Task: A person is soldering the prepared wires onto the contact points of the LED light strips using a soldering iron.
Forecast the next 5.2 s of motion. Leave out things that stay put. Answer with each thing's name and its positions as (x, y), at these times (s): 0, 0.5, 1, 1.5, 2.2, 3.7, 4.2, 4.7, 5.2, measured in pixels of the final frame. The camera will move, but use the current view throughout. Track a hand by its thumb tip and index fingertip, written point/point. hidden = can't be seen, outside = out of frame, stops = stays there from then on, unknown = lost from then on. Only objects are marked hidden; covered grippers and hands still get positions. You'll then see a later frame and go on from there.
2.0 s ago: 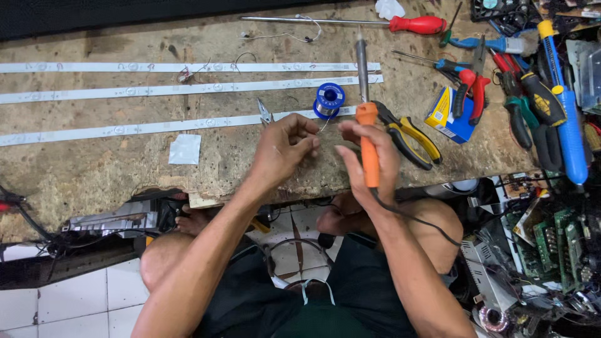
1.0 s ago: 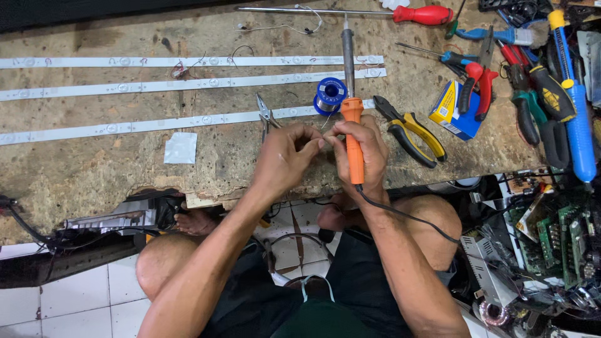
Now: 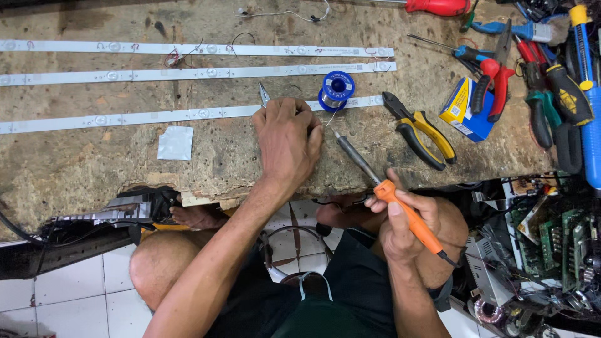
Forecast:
orange-handled soldering iron: (385, 191) (381, 189) (379, 188) (379, 188) (379, 188) (415, 199) (398, 190) (390, 187) (386, 184)
left hand: (318, 130)/(314, 134) (317, 130)/(314, 133) (318, 130)/(315, 134) (319, 129)/(315, 131) (321, 127)/(315, 132) (325, 126)/(318, 123) (318, 129)/(315, 130) (321, 125)/(319, 127) (321, 125)/(320, 124)
right hand: (394, 206)/(401, 195) (389, 205)/(395, 192) (386, 203)/(394, 192) (386, 204)/(393, 193) (384, 203)/(392, 194) (426, 217)/(434, 207) (407, 204)/(412, 194) (399, 202)/(406, 192) (394, 201)/(400, 189)

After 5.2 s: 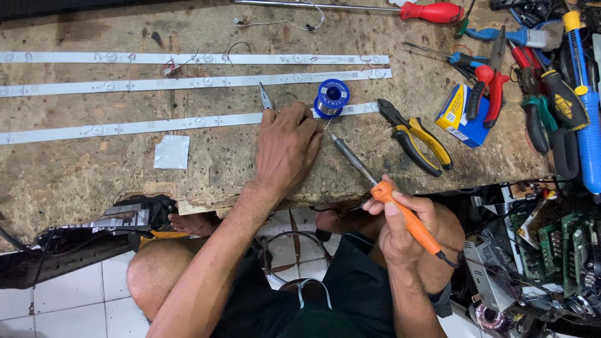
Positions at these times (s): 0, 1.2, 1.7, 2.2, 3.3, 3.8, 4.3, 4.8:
orange-handled soldering iron: (382, 191) (382, 192) (379, 190) (413, 191) (358, 147) (359, 141) (392, 175) (383, 193)
short thin jumper wire: (322, 129) (321, 129) (322, 130) (335, 134) (338, 161) (337, 162) (319, 133) (322, 130)
left hand: (317, 132)/(316, 132) (316, 130)/(316, 131) (319, 134)/(317, 132) (331, 141)/(335, 141) (335, 163)/(334, 157) (335, 164)/(336, 160) (315, 140)/(312, 141) (317, 134)/(316, 134)
right hand: (391, 208)/(397, 196) (391, 208)/(397, 198) (387, 206)/(394, 195) (416, 222)/(427, 203) (341, 162)/(350, 157) (343, 163)/(358, 155) (399, 202)/(395, 185) (399, 213)/(397, 201)

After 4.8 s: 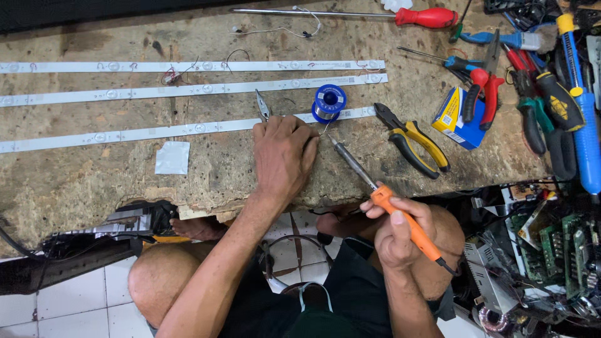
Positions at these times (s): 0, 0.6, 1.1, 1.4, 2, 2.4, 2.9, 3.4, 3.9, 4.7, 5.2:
orange-handled soldering iron: (381, 195) (378, 193) (377, 192) (379, 193) (377, 192) (376, 192) (412, 199) (334, 66) (393, 50) (394, 50) (421, 110)
blue solder spool: (329, 103) (329, 103) (329, 103) (329, 103) (329, 103) (329, 103) (329, 103) (325, 106) (371, 86) stops
left hand: (316, 138)/(315, 138) (316, 139)/(314, 138) (315, 136)/(314, 136) (316, 136)/(315, 136) (316, 136)/(314, 136) (317, 136)/(316, 135) (305, 134)/(302, 135) (241, 102)/(242, 104) (234, 91)/(235, 93) (273, 93)/(273, 95) (291, 92)/(292, 91)
right hand: (398, 215)/(395, 203) (391, 211)/(390, 198) (389, 212)/(387, 199) (391, 211)/(389, 200) (389, 211)/(387, 198) (389, 210)/(386, 198) (429, 220)/(431, 206) (320, 116)/(318, 84) (364, 90)/(373, 61) (361, 93)/(373, 61) (391, 143)/(400, 128)

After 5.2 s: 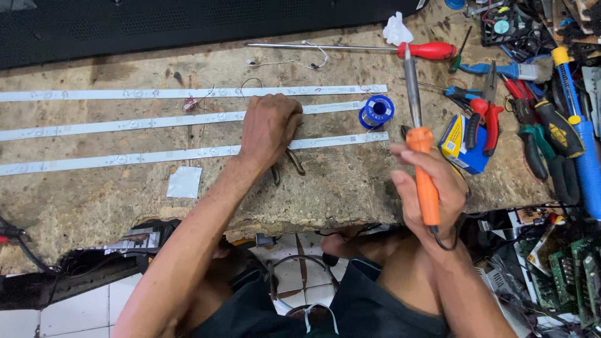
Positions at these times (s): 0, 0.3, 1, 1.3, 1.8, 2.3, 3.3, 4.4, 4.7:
orange-handled soldering iron: (420, 139) (407, 154) (372, 170) (368, 162) (361, 154) (359, 154) (358, 156) (389, 171) (389, 171)
left hand: (298, 118)/(299, 117) (302, 111)/(305, 107) (311, 101)/(312, 104) (307, 99)/(310, 102) (310, 94)/(316, 102) (310, 94)/(316, 99) (310, 94)/(311, 102) (316, 98)/(319, 103) (311, 100)/(319, 102)
right hand: (393, 169)/(401, 155) (385, 183)/(394, 171) (361, 195)/(363, 182) (370, 182)/(367, 170) (364, 169)/(360, 161) (362, 167)/(357, 161) (363, 170)/(358, 162) (397, 190)/(392, 180) (398, 190)/(393, 180)

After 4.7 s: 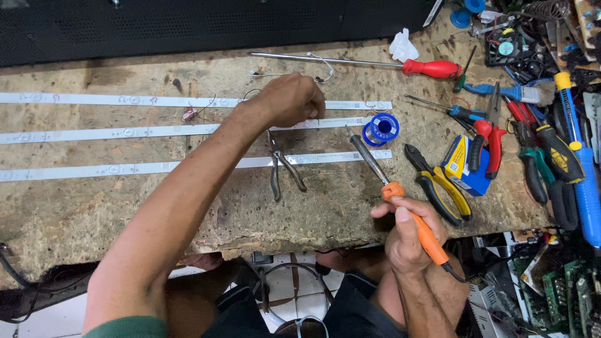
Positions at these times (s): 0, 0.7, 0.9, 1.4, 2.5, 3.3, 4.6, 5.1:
orange-handled soldering iron: (393, 192) (393, 192) (393, 192) (383, 186) (383, 186) (366, 174) (359, 172) (357, 171)
right hand: (401, 212)/(396, 201) (401, 211)/(396, 200) (401, 211)/(396, 200) (391, 204)/(386, 193) (390, 202)/(385, 191) (372, 186)/(366, 179) (364, 183)/(359, 177) (361, 184)/(355, 178)

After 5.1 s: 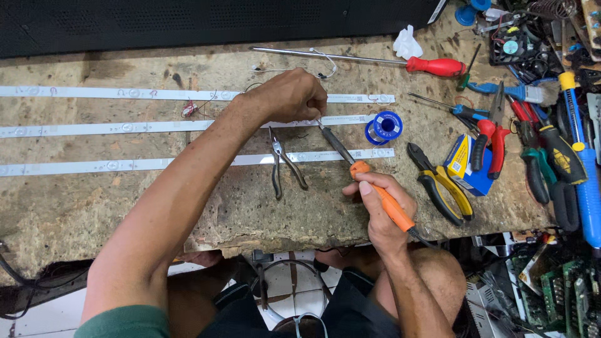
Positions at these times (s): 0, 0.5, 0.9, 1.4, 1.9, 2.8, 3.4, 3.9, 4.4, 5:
orange-handled soldering iron: (360, 170) (360, 170) (360, 170) (359, 170) (401, 190) (433, 190) (453, 194) (435, 191) (406, 95) (377, 130)
blue solder spool: (383, 128) (383, 128) (383, 128) (383, 128) (383, 128) (383, 128) (383, 128) (383, 128) (382, 128) (354, 166)
short thin jumper wire: hidden hidden hidden hidden hidden hidden (299, 135) hidden hidden (325, 176)
left hand: (317, 116)/(322, 116) (318, 116)/(321, 115) (318, 116)/(322, 114) (320, 116)/(323, 114) (317, 116)/(322, 115) (305, 124)/(308, 118) (289, 133)/(287, 133) (301, 137)/(300, 140) (301, 130)/(298, 130) (320, 188)/(328, 182)
right hand: (363, 183)/(357, 176) (364, 183)/(359, 176) (363, 182)/(358, 176) (363, 184)/(358, 178) (413, 208)/(405, 195) (447, 213)/(439, 201) (465, 218)/(460, 202) (450, 212)/(441, 200) (381, 140)/(395, 102) (352, 181)/(364, 141)

